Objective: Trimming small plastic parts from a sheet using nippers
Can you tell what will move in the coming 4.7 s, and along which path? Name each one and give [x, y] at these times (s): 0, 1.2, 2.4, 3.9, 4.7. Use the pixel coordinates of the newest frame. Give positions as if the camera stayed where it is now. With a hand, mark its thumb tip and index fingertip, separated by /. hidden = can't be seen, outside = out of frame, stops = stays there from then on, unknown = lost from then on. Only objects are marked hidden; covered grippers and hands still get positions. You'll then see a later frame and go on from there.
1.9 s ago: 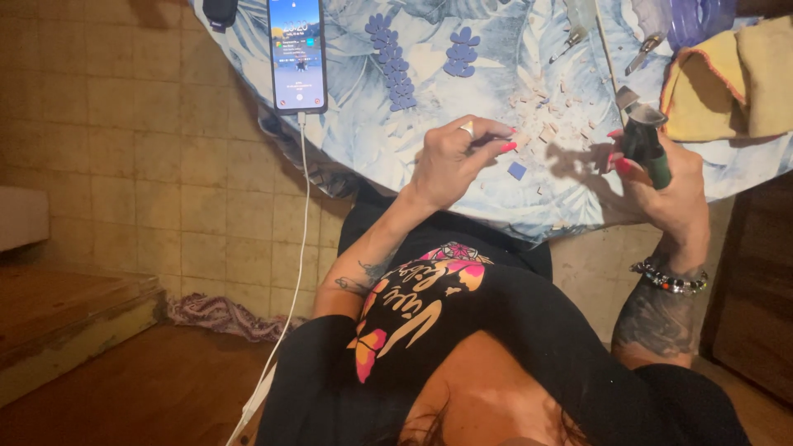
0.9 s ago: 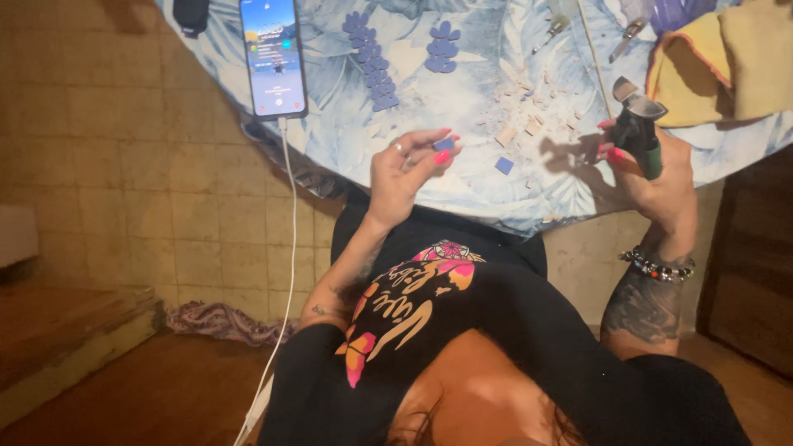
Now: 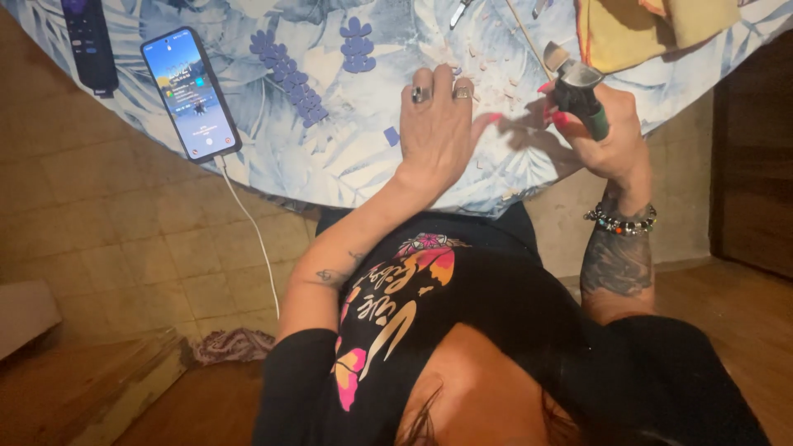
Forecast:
green-handled nippers: [577, 90] [559, 84] [514, 112] [517, 100] [535, 37]
small blue tile piece: [455, 71] [447, 129] [454, 112] [461, 103] hidden
left hand: [496, 115]/[456, 88] [440, 117]/[435, 141] [446, 107]/[441, 129] [451, 98]/[449, 116] [466, 66]/[454, 95]
right hand: [556, 113]/[546, 103] [562, 112]/[554, 100] [549, 126]/[556, 121] [559, 115]/[563, 110] [568, 68]/[576, 57]

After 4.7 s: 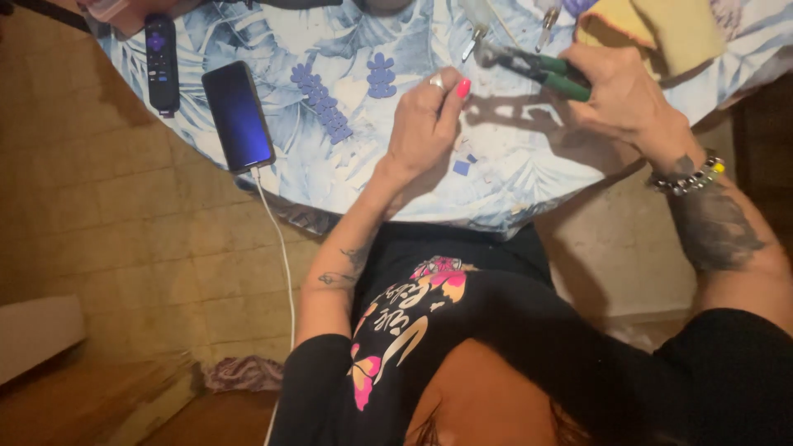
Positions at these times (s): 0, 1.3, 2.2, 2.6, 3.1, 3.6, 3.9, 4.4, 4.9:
green-handled nippers: [530, 67] [519, 41] stops
left hand: [462, 83]/[454, 109] [461, 21]/[459, 37] [462, 30]/[457, 49] [459, 30]/[456, 51] [462, 29]/[458, 47] [460, 29]/[462, 50] stops
right hand: [561, 93]/[568, 83] [539, 60]/[531, 30] [543, 62]/[537, 36] [548, 68]/[539, 42] [548, 64]/[538, 39] [544, 61]/[537, 32] [546, 62]/[540, 38] [540, 62]/[543, 45] [542, 66]/[546, 47]

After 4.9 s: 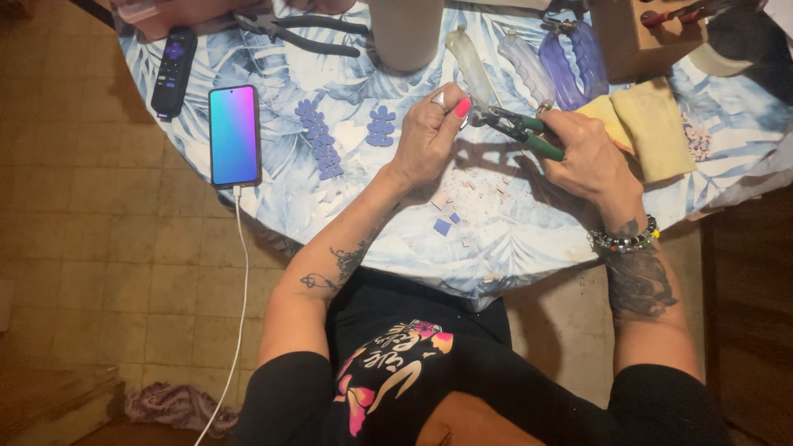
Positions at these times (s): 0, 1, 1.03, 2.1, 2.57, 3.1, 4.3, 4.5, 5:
green-handled nippers: [517, 128] [518, 126] [518, 128] [517, 126] [516, 127] [518, 127] [511, 146] [512, 141] [521, 126]
small blue tile piece: [470, 114] [470, 112] [470, 113] [469, 112] [470, 113] [470, 112] [470, 139] [467, 129] [474, 113]
left hand: [465, 100]/[460, 123] [465, 102]/[460, 123] [465, 102]/[460, 122] [464, 101]/[461, 120] [467, 100]/[463, 121] [464, 105]/[461, 125] [472, 127]/[439, 140] [469, 119]/[443, 138] [469, 106]/[468, 119]
right hand: [534, 150]/[540, 134] [531, 147]/[531, 121] [531, 147]/[531, 121] [531, 141]/[530, 119] [532, 144]/[532, 120] [532, 141]/[532, 127] [543, 159]/[534, 138] [534, 150]/[536, 141] [536, 146]/[535, 118]

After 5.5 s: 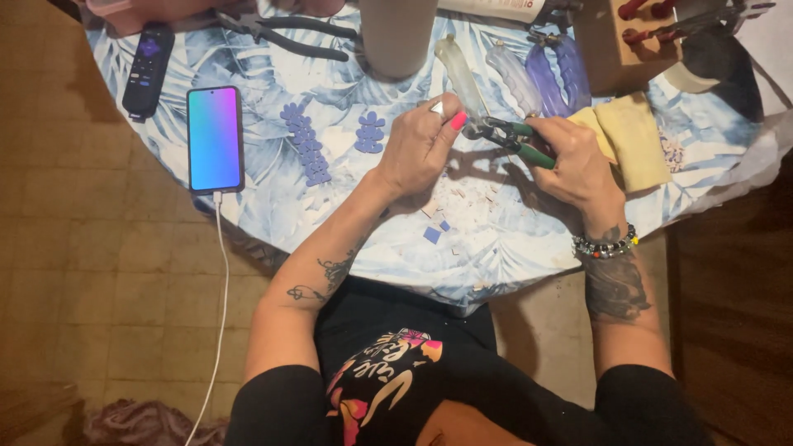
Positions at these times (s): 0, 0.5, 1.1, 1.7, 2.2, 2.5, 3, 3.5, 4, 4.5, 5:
left hand: [461, 116]/[458, 129] [461, 121]/[456, 134] [461, 127]/[458, 135] [460, 116]/[446, 140] [463, 121]/[459, 136] [463, 123]/[457, 138] [458, 133]/[453, 139] [462, 120]/[448, 141] [461, 121]/[443, 141] stops
right hand: [525, 154]/[522, 127] [523, 154]/[524, 134] [521, 157]/[521, 134] [535, 158]/[523, 140] [522, 156]/[522, 140] [521, 156]/[525, 145] [520, 161]/[519, 140] [533, 161]/[521, 140] [529, 157]/[521, 139] [525, 153]/[523, 147] [528, 159]/[519, 138]

